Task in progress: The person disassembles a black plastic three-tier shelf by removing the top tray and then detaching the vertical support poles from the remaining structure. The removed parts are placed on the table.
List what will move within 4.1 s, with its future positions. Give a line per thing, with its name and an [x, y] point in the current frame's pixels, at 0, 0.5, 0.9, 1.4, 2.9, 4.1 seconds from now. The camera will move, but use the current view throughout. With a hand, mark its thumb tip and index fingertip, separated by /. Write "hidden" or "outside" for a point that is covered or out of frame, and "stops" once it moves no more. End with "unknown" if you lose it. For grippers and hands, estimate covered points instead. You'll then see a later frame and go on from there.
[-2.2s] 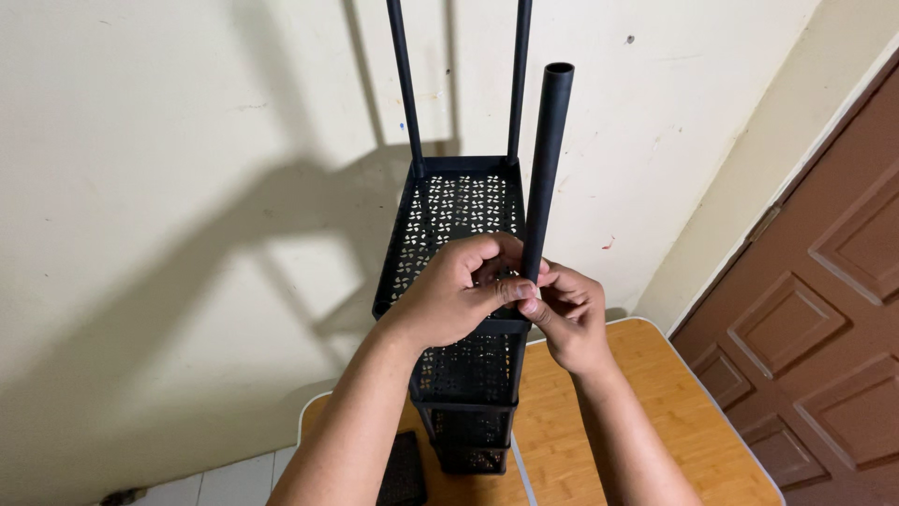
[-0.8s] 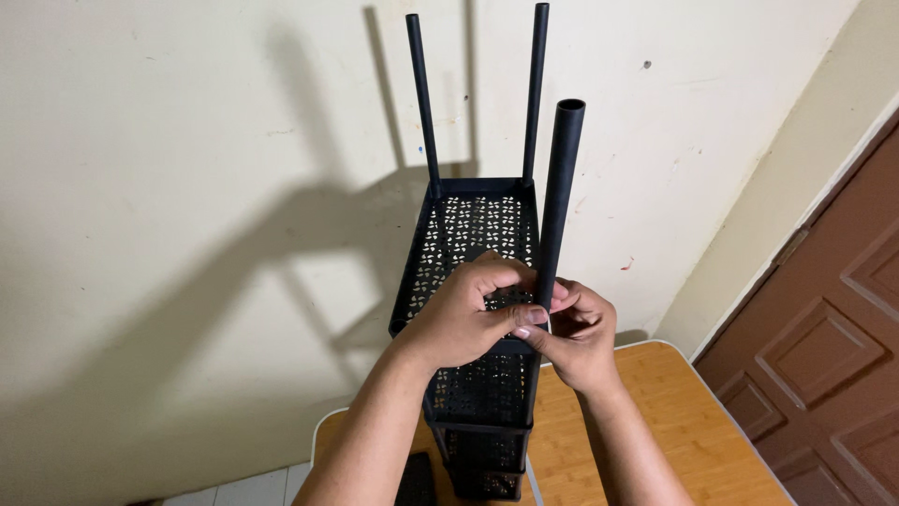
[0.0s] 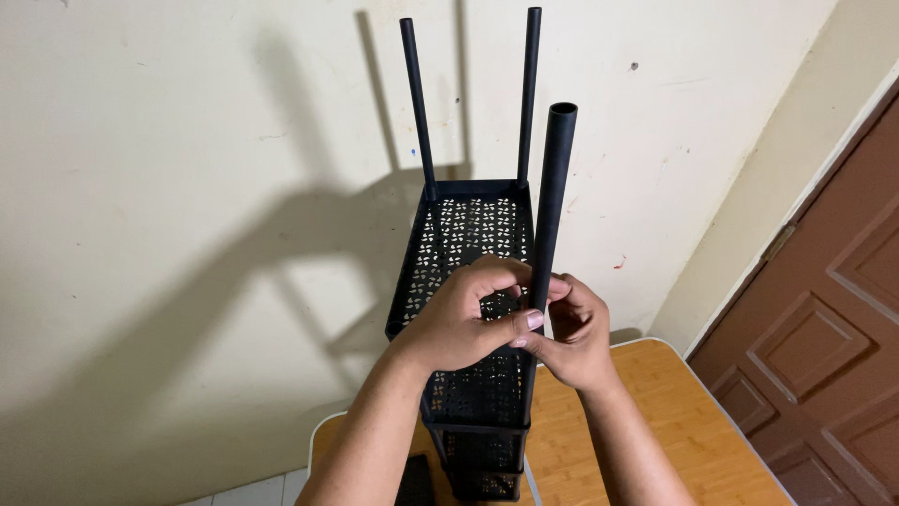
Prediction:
right hand: [514, 338]/[526, 295] [520, 326]/[545, 316] [525, 329]/[543, 318] [513, 329]/[541, 307] [529, 328]/[541, 318] [515, 332]/[540, 315]

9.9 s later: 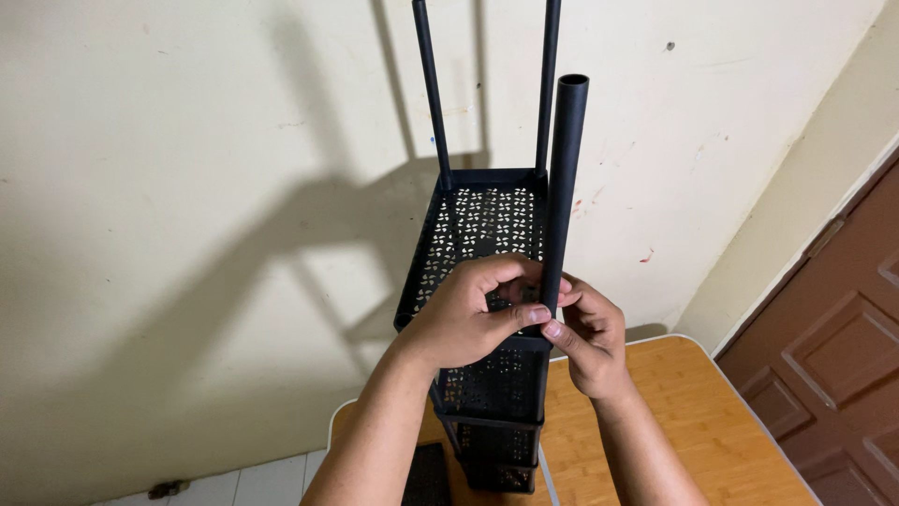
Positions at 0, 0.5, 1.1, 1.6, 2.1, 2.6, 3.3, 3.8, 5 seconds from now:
right hand: [546, 324]/[549, 315] [549, 321]/[547, 316] [535, 327]/[548, 312] [528, 332]/[549, 312] [531, 328]/[545, 317] [534, 328]/[540, 320] [545, 327]/[530, 314] [544, 325]/[532, 313] [540, 325]/[547, 317]

